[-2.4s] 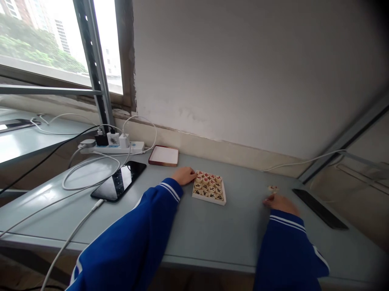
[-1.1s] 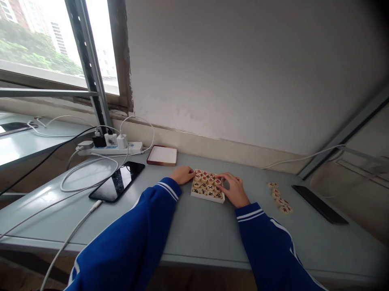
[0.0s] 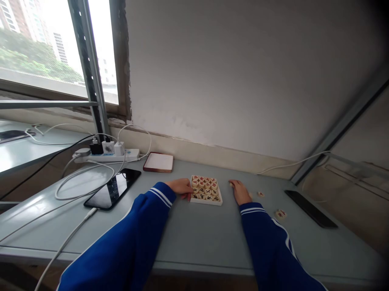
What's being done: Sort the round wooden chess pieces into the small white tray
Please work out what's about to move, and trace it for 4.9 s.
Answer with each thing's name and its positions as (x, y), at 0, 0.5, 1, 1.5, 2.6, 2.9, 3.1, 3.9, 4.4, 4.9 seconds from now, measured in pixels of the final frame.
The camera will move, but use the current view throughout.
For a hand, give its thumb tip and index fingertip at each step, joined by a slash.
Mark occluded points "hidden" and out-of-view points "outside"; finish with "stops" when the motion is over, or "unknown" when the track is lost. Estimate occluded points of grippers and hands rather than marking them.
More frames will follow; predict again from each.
round wooden chess piece: (232, 185) (202, 182) (201, 184) hidden hidden hidden hidden hidden hidden hidden
round wooden chess piece: hidden (251, 195) (251, 195) hidden hidden (251, 195) (249, 193) (214, 188) (211, 188) (210, 187)
right hand: (234, 185)/(228, 182) (204, 183)/(203, 178) (204, 184)/(203, 179) (233, 187)/(235, 187) (225, 181)/(223, 176) (252, 191)/(255, 194) (248, 191)/(252, 195) (215, 188)/(214, 185) (210, 191)/(211, 186) (211, 190)/(210, 188)

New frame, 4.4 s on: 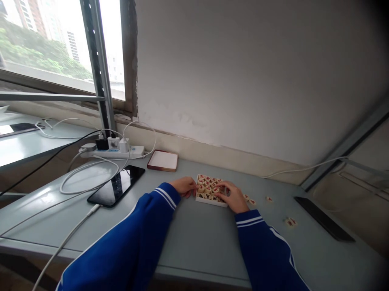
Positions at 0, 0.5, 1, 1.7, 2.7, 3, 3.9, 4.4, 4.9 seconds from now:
round wooden chess piece: hidden hidden (244, 196) (222, 192) hidden hidden hidden hidden hidden
round wooden chess piece: (252, 201) (252, 201) hidden hidden (226, 190) (203, 193) hidden hidden hidden
round wooden chess piece: (269, 200) (269, 200) (269, 200) (269, 200) (269, 200) (269, 200) (265, 198) (207, 191) (208, 194)
right hand: (215, 193)/(216, 188) (217, 192)/(215, 190) (243, 191)/(245, 189) (222, 194)/(220, 189) (225, 193)/(226, 189) (200, 199)/(199, 189) (262, 196)/(259, 197) (208, 194)/(208, 189) (210, 197)/(207, 191)

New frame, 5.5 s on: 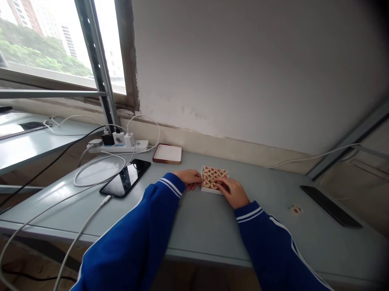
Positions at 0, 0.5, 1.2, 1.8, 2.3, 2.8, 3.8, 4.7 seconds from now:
round wooden chess piece: (297, 209) (297, 209) (245, 187) (222, 184) (221, 183) (223, 185) (227, 187) (228, 187)
right hand: (218, 185)/(214, 181) (248, 181)/(244, 177) (244, 189)/(240, 186) (221, 186)/(220, 181) (222, 187)/(221, 181) (222, 188)/(221, 183) (236, 186)/(236, 184) (230, 189)/(230, 184)

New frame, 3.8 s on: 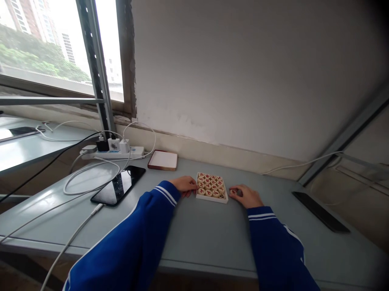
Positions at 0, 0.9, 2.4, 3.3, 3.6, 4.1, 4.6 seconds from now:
red printed box lid: (163, 160) (163, 160) (161, 162) (219, 185) (211, 187) (206, 181) (212, 177)
left hand: (204, 188)/(194, 193) (203, 188)/(194, 193) (176, 163)/(175, 165) (211, 177)/(202, 178) (200, 176)/(194, 168) (196, 171)/(194, 159) (208, 168)/(202, 158)
right hand: (231, 193)/(231, 191) (225, 195)/(224, 191) (235, 182)/(235, 188) (229, 181)/(232, 176) (221, 180)/(221, 175) (216, 175)/(219, 169) (225, 168)/(226, 162)

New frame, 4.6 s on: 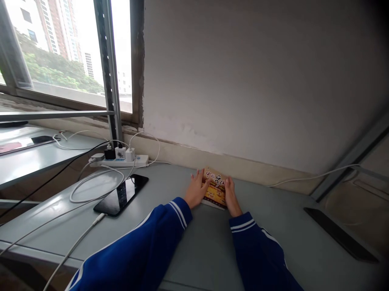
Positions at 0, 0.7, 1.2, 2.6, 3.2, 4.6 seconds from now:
small white tray: (213, 205) (213, 205) (210, 194) (212, 205) stops
red printed box lid: (215, 188) (152, 176) (156, 177) stops
round wooden chess piece: hidden hidden hidden hidden (221, 197) (229, 193)
left hand: (210, 179)/(205, 169) (176, 176)/(181, 169) (197, 179)/(198, 170) (199, 187)/(203, 188) stops
right hand: (228, 180)/(230, 173) (237, 178)/(232, 171) (227, 182)/(225, 177) (227, 190)/(227, 188) (220, 201)/(220, 199) (229, 194)/(232, 194)

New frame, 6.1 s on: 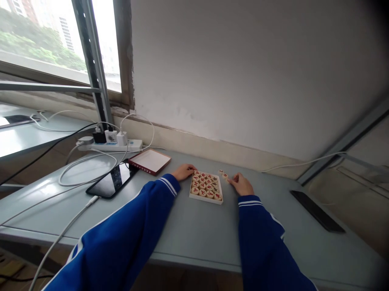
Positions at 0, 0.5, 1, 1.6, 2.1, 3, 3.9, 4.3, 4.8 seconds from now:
round wooden chess piece: hidden (217, 194) (231, 187) (233, 184) (248, 191) (280, 205) (280, 205) (280, 205) hidden
round wooden chess piece: hidden hidden hidden hidden hidden (205, 175) (247, 184) (265, 188) hidden
round wooden chess piece: hidden hidden hidden hidden hidden hidden hidden (208, 182) (254, 186)
right hand: (227, 179)/(233, 180) (218, 200)/(217, 194) (226, 187)/(235, 192) (232, 177)/(238, 181) (234, 177)/(228, 171) (210, 178)/(205, 175) (243, 179)/(239, 175) (207, 183)/(205, 179) (256, 187)/(252, 185)

